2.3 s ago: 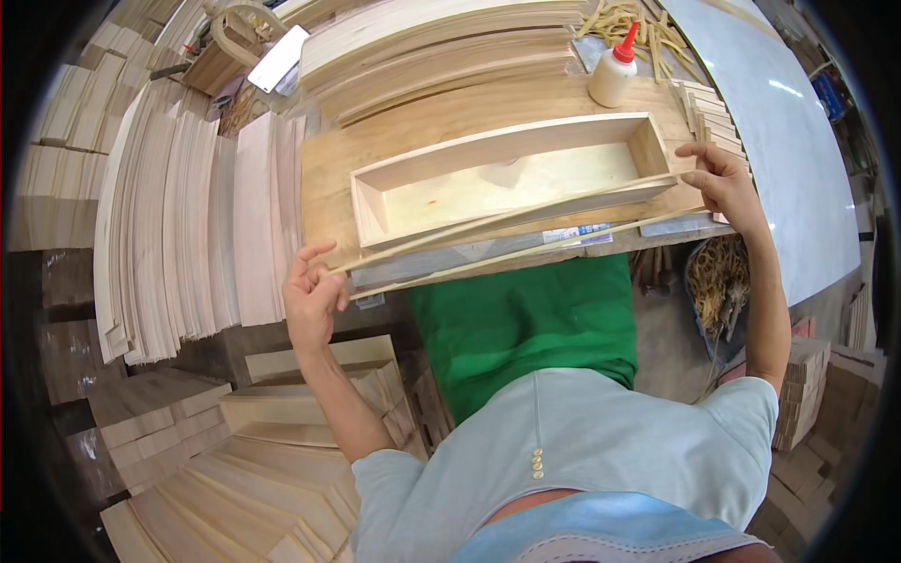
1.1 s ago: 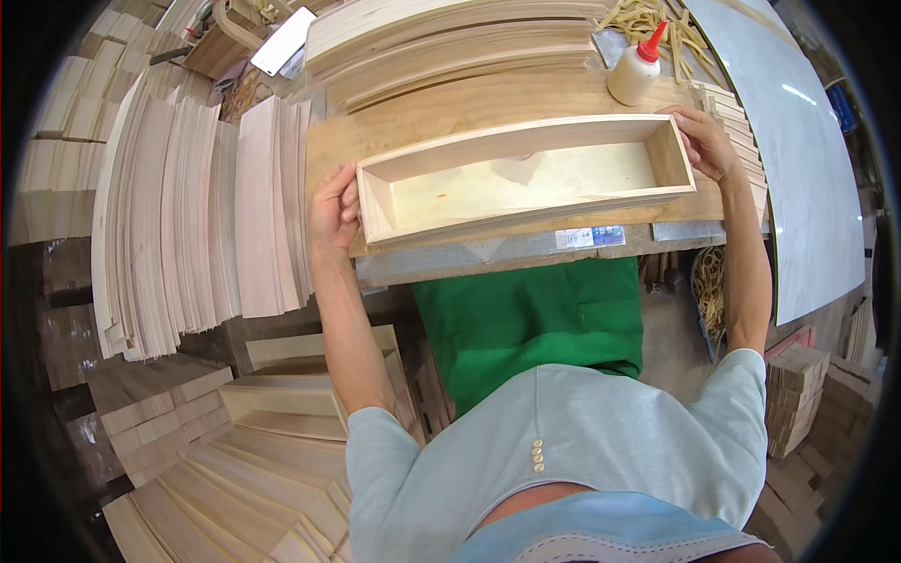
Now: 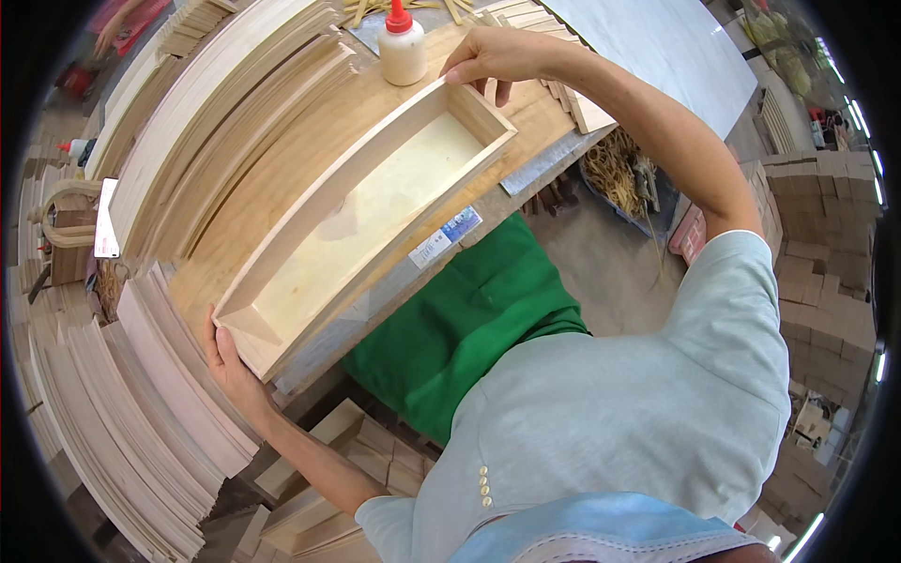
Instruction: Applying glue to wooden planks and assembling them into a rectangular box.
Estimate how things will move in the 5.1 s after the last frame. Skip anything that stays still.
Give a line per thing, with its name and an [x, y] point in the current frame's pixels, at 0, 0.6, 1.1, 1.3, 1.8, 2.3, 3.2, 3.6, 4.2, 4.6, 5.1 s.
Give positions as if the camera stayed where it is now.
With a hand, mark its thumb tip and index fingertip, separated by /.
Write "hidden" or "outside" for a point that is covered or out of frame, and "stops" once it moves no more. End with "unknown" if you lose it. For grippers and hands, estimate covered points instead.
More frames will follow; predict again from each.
open rectangular wooden box: [366, 225] [352, 228] [353, 218] [376, 209] [383, 208] [370, 231] [335, 244] [338, 242] [335, 243] [330, 234] [323, 257]
yellow rubber band: [397, 253] [371, 275] [354, 287] [406, 236] [409, 233] [400, 249] [360, 281] [362, 277] [360, 279] [365, 250] [351, 264]
left hand: [218, 330]/[212, 307] [507, 158]/[468, 148] [469, 125]/[447, 95] [427, 109]/[437, 70] [434, 105]/[441, 77] [404, 138]/[397, 121] [299, 359]/[217, 288] [297, 354]/[221, 289] [267, 367]/[213, 325] [289, 322]/[230, 247] [261, 345]/[207, 345]
right hand: [446, 78]/[444, 81] [431, 83]/[439, 90] [467, 96]/[454, 92] [466, 109]/[450, 100] [465, 94]/[453, 96] [454, 82]/[452, 82] [500, 165]/[414, 91] [498, 171]/[411, 96] [501, 164]/[414, 91] [500, 143]/[415, 76] [423, 89]/[398, 80]

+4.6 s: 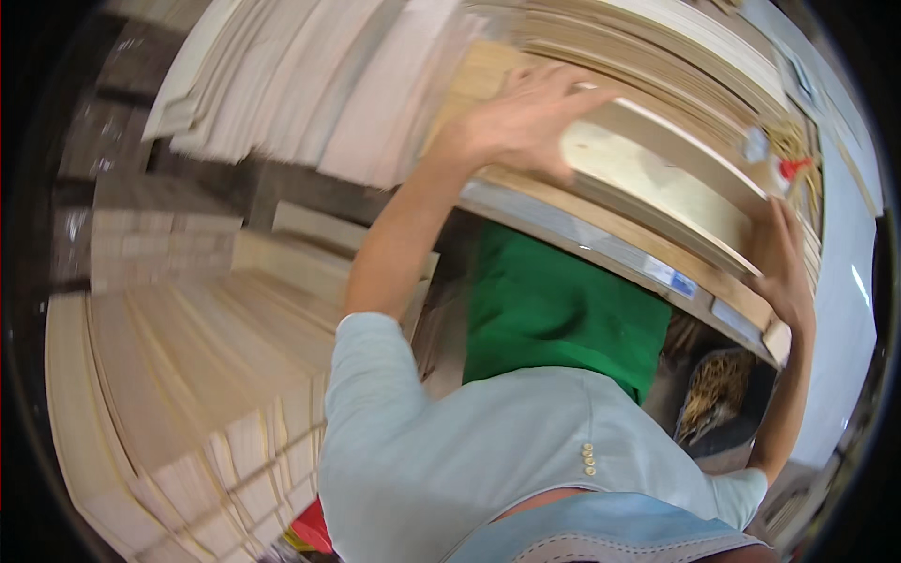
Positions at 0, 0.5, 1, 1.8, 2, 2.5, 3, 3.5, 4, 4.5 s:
open rectangular wooden box: [659, 186] [632, 187] [397, 262] [273, 296] stops
yellow rubber band: [648, 218] [620, 210] [409, 285] hidden hidden hidden hidden hidden hidden hidden
long grooved wooden plank: hidden hidden hidden hidden hidden [680, 24] [669, 15] [650, 139] [625, 205] [634, 205]
long grooved wooden plank: hidden hidden hidden hidden hidden hidden [659, 20] [640, 143] stops
left hand: [559, 175]/[605, 99] [550, 157]/[519, 100] [483, 307]/[481, 292] [482, 318]/[481, 307] [482, 304]/[479, 292] [515, 1]/outside outside [512, 98]/[498, 76] [490, 180]/[470, 151] [500, 182]/[498, 132]
right hand: [745, 280]/[764, 198] [746, 203]/[741, 179] [575, 208]/[566, 192] [323, 286]/[323, 279] [314, 295]/[323, 288] [768, 70]/[779, 66] [768, 82]/[775, 74] [727, 204]/[744, 194] [691, 283]/[711, 261] [699, 274]/[717, 249]

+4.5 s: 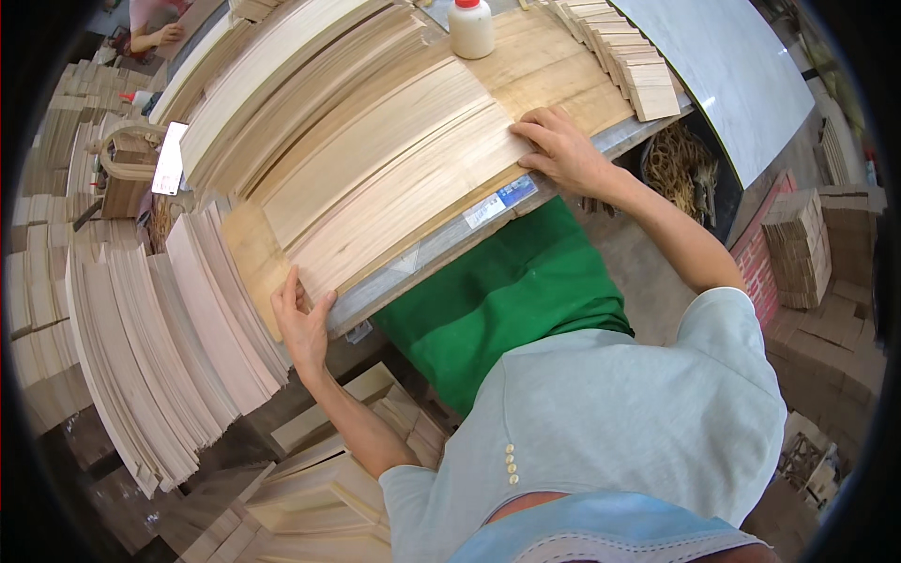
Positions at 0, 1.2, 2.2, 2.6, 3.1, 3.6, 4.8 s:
white glue bottle with red nozzle: [470, 28] [469, 26] [399, 140] [403, 104] [320, 109] [265, 147] [289, 122]
right hand: [527, 161]/[515, 126] [459, 50]/[468, 13] [444, 137]/[417, 119] [434, 93]/[414, 83] [332, 113]/[326, 95] [265, 165]/[275, 121] [290, 136]/[290, 97]

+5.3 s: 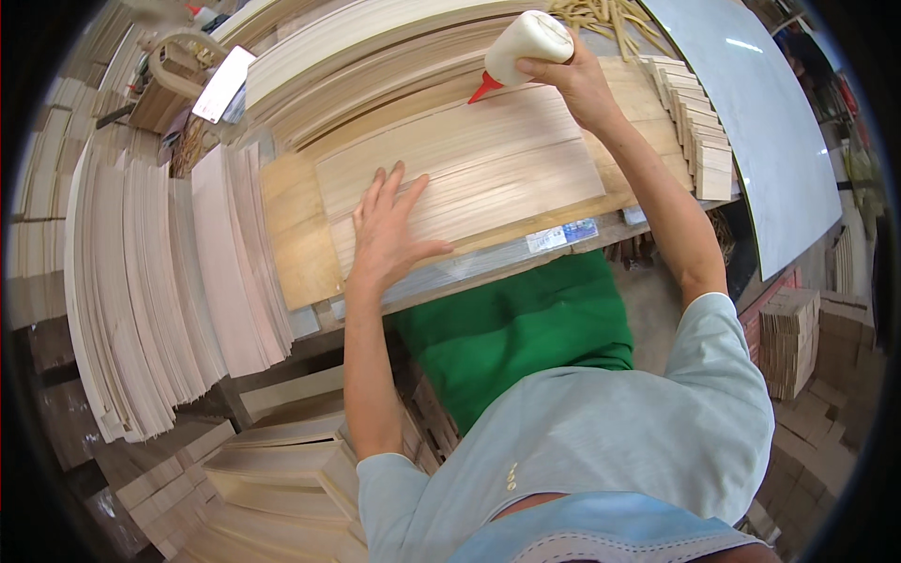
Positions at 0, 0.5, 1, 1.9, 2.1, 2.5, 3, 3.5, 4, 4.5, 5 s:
white glue bottle with red nozzle: [527, 49] [610, 43] [635, 51] [357, 152] [365, 153] [455, 120] [609, 99] [645, 93] [659, 100] [629, 83] [635, 92]
left hand: [447, 251]/[424, 179] [442, 252]/[422, 179] [393, 239]/[353, 170] unknown
right hand: [521, 64]/[527, 31] [606, 55]/[609, 23] [637, 57]/[625, 33] [349, 173]/[358, 129] [357, 172]/[367, 129] [453, 138]/[455, 97] [608, 113]/[609, 78] [650, 99]/[647, 73] [663, 104]/[658, 88] [631, 80]/[631, 76] [634, 87]/[636, 85]

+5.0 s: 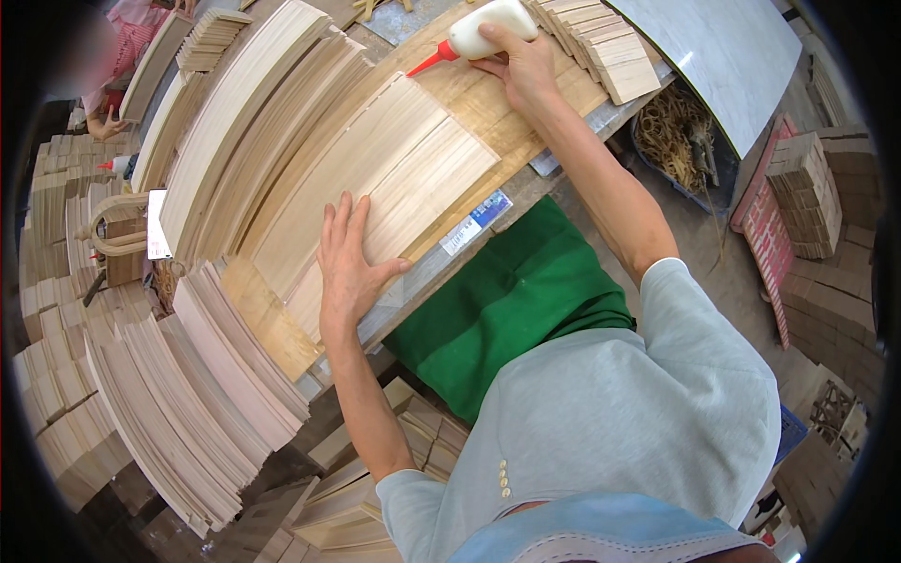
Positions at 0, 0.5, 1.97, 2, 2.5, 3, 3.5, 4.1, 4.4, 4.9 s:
white glue bottle with red nozzle: [490, 30] [509, 39] [591, 102] [591, 101] [356, 130] [238, 323] [233, 335] [220, 309] [215, 304] [209, 283]
right hand: [482, 27]/[490, 21] [505, 39]/[507, 31] [595, 102]/[586, 85] [595, 101]/[585, 86] [374, 121]/[355, 102] [249, 311]/[233, 287] [249, 325]/[221, 297] [228, 295]/[199, 269] [222, 287]/[192, 263] [212, 267]/[185, 241]

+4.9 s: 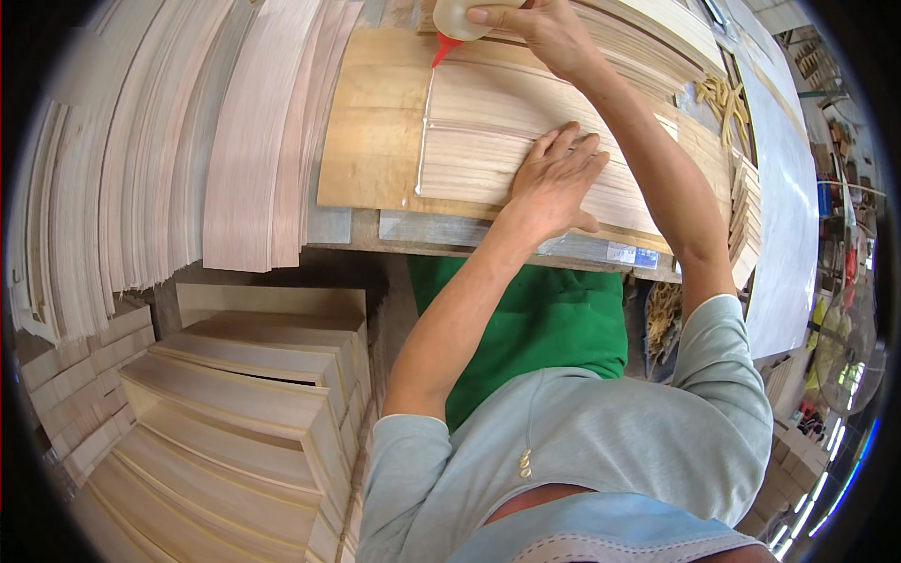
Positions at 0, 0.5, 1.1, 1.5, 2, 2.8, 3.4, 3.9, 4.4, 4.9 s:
white glue bottle with red nozzle: [467, 17] [665, 47] [725, 159] stops
thin plywood panel: [259, 138] [259, 138] [259, 138] [266, 95] [263, 83] [690, 197] [670, 177] [652, 164] [679, 177] [669, 174]
left hand: [591, 223]/[602, 154] [583, 224]/[598, 152] [580, 195]/[577, 128] [281, 102]/[232, 88] [269, 101]/[219, 91] [467, 143]/[466, 116] [447, 106]/[440, 86] [458, 105]/[449, 88] [502, 119]/[508, 94] [562, 126]/[563, 111]
right hand: [471, 13]/outside [679, 43]/[667, 16] [718, 162]/[721, 138] [697, 171]/[698, 151] [700, 224]/[700, 205] [695, 184]/[693, 172] [687, 173]/[684, 164] [689, 170]/[684, 159] [674, 170]/[672, 163] [734, 264]/[758, 265]

